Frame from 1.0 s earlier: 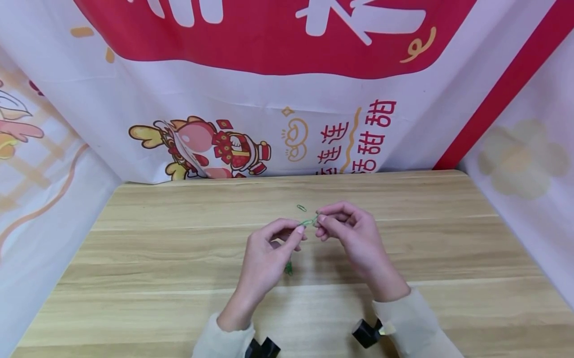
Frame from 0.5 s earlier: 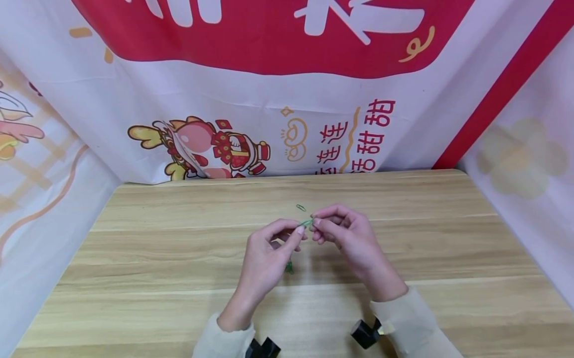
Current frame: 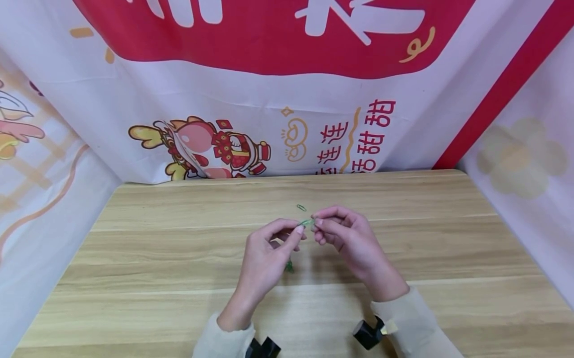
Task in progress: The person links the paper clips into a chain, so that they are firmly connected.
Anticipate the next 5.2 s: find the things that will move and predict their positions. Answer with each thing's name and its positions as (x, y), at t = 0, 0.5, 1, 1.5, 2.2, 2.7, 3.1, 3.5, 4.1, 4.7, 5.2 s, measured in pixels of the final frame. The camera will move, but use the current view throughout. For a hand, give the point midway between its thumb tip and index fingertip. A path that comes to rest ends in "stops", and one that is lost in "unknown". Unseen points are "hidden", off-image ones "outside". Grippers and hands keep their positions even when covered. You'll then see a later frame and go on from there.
green paper clip: (301, 208) (301, 208) (301, 208) (301, 208) (301, 208) (301, 211) (307, 212) (317, 219) (318, 220) (312, 216) (308, 216)
left hand: (300, 227) (300, 227) (298, 227) (301, 228) (283, 219) (284, 220) (285, 221) (288, 222) (294, 225) (299, 229) (298, 229)
right hand: (312, 218) (312, 218) (308, 223) (305, 217) (300, 204) (299, 211) (303, 208) (315, 216) (319, 219) (315, 217) (308, 220)

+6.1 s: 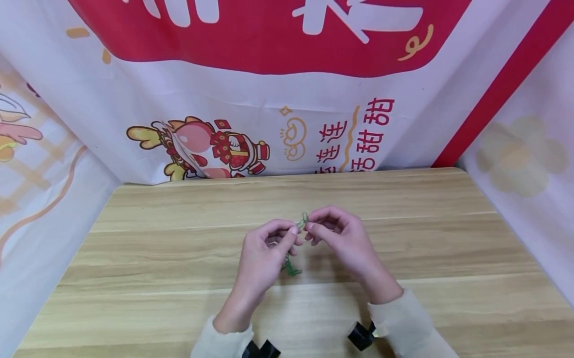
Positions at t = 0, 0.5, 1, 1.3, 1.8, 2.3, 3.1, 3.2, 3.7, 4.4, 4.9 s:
green paper clip: hidden hidden hidden hidden hidden hidden (346, 216) (344, 217) (324, 212) (311, 217) (309, 219)
right hand: (304, 223) (302, 223) (304, 225) (302, 221) (302, 224) (315, 214) (344, 217) (344, 219) (322, 211) (310, 219) (308, 220)

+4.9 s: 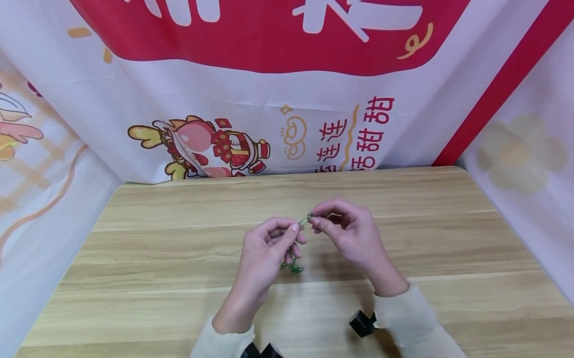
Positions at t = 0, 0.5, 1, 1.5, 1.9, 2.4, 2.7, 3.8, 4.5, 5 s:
green paper clip chain: (293, 258) (290, 257) (295, 258) (290, 259) (284, 231) (264, 219) (258, 221) (263, 215) (292, 236) (313, 242)
left hand: (297, 228) (293, 224) (305, 229) (298, 226) (279, 192) (225, 170) (224, 173) (222, 168) (256, 193) (305, 215)
right hand: (308, 218) (307, 218) (308, 223) (305, 218) (272, 257) (304, 244) (310, 247) (306, 242) (330, 228) (332, 223)

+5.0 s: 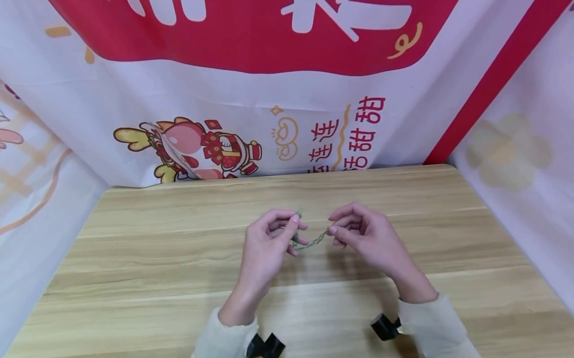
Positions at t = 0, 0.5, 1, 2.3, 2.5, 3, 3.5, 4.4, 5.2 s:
green paper clip chain: (306, 245) (319, 244) (320, 247) (323, 245) (321, 246) (318, 248) (310, 249) (310, 254) (307, 236)
left hand: (297, 217) (313, 227) (318, 230) (321, 229) (320, 230) (318, 233) (309, 228) (296, 234) (298, 239)
right hand: (324, 224) (324, 222) (327, 213) (329, 219) (329, 220) (323, 227) (308, 232) (315, 228) (306, 225)

